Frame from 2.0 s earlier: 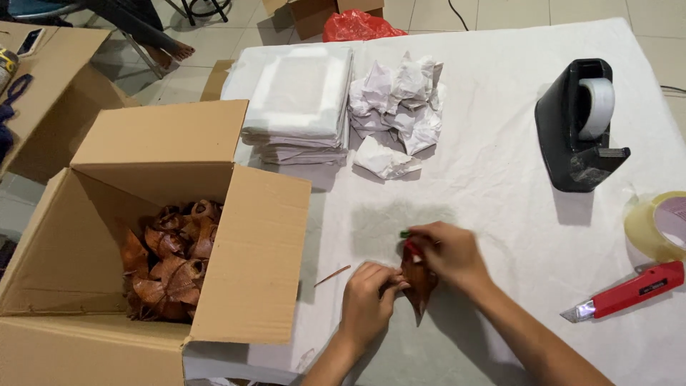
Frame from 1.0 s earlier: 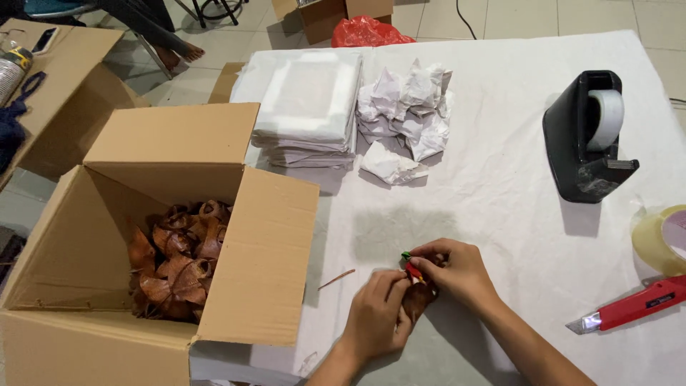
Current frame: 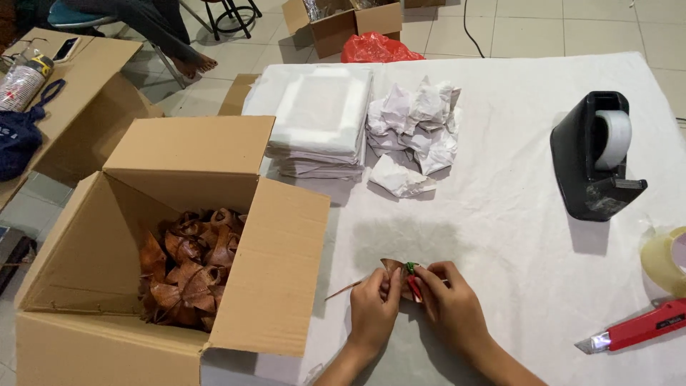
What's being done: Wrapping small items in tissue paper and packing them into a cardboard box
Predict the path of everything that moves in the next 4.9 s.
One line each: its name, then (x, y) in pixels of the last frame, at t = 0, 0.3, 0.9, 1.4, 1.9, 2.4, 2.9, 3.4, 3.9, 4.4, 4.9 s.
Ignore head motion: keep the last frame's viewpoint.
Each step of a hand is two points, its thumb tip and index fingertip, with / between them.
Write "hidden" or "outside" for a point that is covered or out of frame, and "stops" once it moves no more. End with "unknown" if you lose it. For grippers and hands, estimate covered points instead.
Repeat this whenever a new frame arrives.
brown dried leaf-like piece: (398, 274) (403, 277) (399, 278) (401, 279) (394, 275) (407, 301) (409, 288) (413, 291) (414, 295) stops
small red and green wrapper: (414, 283) (418, 298) (413, 286) (416, 303) (402, 272) (410, 289) (418, 293) (427, 289) (416, 275) (423, 284) (411, 278)
left hand: (399, 273)/(390, 295) (398, 273)/(390, 290) (394, 274)/(388, 294) (395, 273)/(387, 293) (389, 273)/(392, 291) (398, 277)/(404, 287) (404, 293)/(402, 272) (419, 302)/(411, 275) (416, 303)/(411, 272) (419, 304)/(411, 274) (418, 305)/(407, 285)
right hand: (419, 283)/(417, 268) (423, 298)/(422, 285) (415, 277)/(417, 278) (425, 313)/(418, 293) (407, 283)/(405, 264) (422, 305)/(407, 286) (424, 307)/(414, 287) (439, 307)/(422, 286) (429, 300)/(415, 274) (447, 313)/(423, 282) (430, 298)/(410, 271)

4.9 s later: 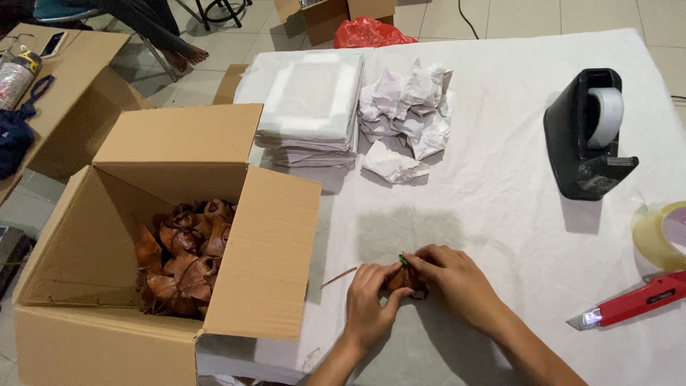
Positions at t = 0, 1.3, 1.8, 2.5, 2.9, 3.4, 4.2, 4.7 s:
brown dried leaf-like piece: (405, 280) (417, 274) (416, 270) stops
small red and green wrapper: (405, 262) (461, 263) (438, 281) (425, 253) (443, 265) (428, 260) (432, 280) (425, 287)
left hand: (411, 287)/(401, 268) (388, 284)/(400, 276) (413, 293)/(413, 277) (406, 286)/(411, 281) (406, 285)/(410, 278) (402, 286)/(403, 284) stops
right hand: (425, 281)/(404, 255) (461, 269)/(449, 257) (427, 303)/(429, 256) (410, 281)/(426, 233) (414, 311)/(421, 257) (405, 294)/(400, 251) (417, 302)/(430, 246) (414, 303)/(427, 253)

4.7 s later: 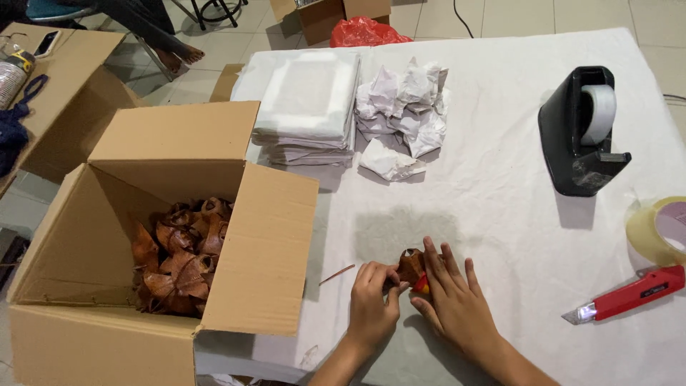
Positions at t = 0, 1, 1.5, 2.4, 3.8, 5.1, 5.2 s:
brown dried leaf-like piece: (411, 265) (407, 266) (424, 263) (417, 261) (425, 267) (419, 264) (417, 260)
small red and green wrapper: (421, 284) (443, 273) (431, 273) (411, 274) (386, 269) (414, 289) (416, 291)
left hand: (400, 283)/(397, 284) (400, 282)/(394, 276) (391, 284)/(382, 248) (401, 280)/(399, 276) (377, 269)/(381, 265) (410, 287)/(424, 279) (414, 293)/(425, 273)
right hand: (411, 301)/(423, 251) (393, 313)/(403, 258) (385, 312)/(378, 267) (436, 268)/(437, 248) (452, 263)/(448, 258) (440, 271)/(432, 268) (441, 272)/(432, 269)

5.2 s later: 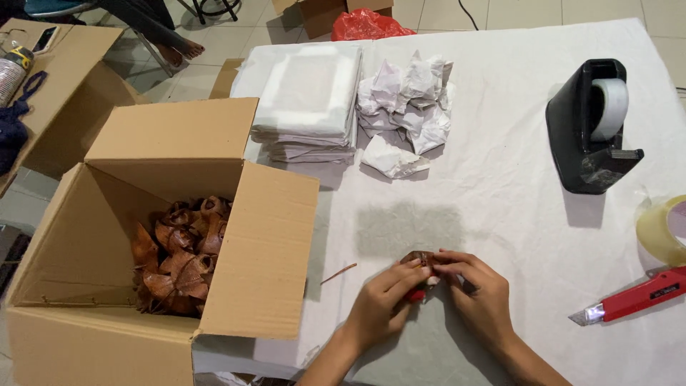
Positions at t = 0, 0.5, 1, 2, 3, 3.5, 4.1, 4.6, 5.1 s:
small red and green wrapper: (418, 293) (419, 288) (415, 283) (430, 276) (415, 243) (431, 269) (435, 258) (433, 265) (472, 276)
left hand: (416, 295)/(427, 274) (422, 300)/(415, 250) (412, 263)/(409, 251) (417, 274)/(409, 270) (407, 283)/(409, 270) (414, 280)/(411, 264) (412, 280)/(409, 270) (415, 276)/(415, 275) (409, 274)/(412, 276)
right hand: (444, 273)/(434, 270) (423, 283)/(420, 262) (424, 285)/(421, 286) (427, 286)/(436, 281) (418, 253)/(413, 245) (437, 280)/(428, 267) (435, 266)/(436, 255) (431, 270)/(436, 262) (451, 261)/(451, 259)

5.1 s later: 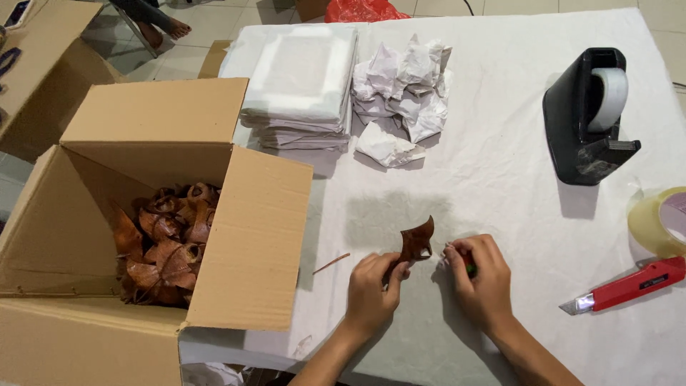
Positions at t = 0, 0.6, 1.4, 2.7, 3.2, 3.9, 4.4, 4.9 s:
small red and green wrapper: (467, 266) hidden hidden hidden hidden hidden (447, 247) (435, 247)
right hand: (446, 251)/(446, 248) (429, 264)/(429, 254) (433, 266)/(432, 253) (443, 249)/(446, 248) (431, 245)/(434, 244) (423, 249)/(424, 248) (432, 243)/(428, 235) (447, 237)/(440, 233)

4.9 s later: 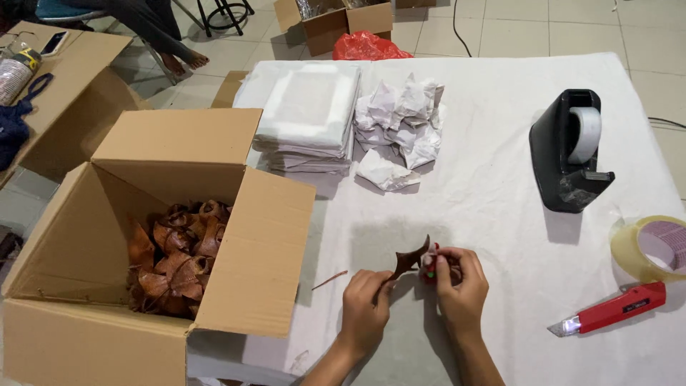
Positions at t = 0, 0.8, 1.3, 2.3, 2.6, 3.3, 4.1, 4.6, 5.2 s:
brown dried leaf-like piece: (409, 258) (494, 204) (508, 214) (519, 237) stops
small red and green wrapper: (430, 268) (479, 216) (506, 233) (494, 175) (460, 195) hidden hidden (383, 378) (368, 345)
thin brown stick: (330, 280) (334, 277) (329, 278) (348, 278) (349, 278) (328, 270) (338, 283) (352, 283) (385, 298)
left hand: (392, 282)/(397, 277) (335, 282)/(331, 260) (313, 281)/(310, 286) (333, 292)/(337, 289) (332, 292)/(338, 288) (318, 287)/(319, 280) (324, 302)/(329, 293) (338, 301)/(348, 299) (368, 319)/(372, 308)
right hand: (441, 258)/(435, 255) (508, 216)/(520, 208) (548, 244)/(565, 228) (448, 161)/(485, 148) (413, 199)/(444, 171) unknown

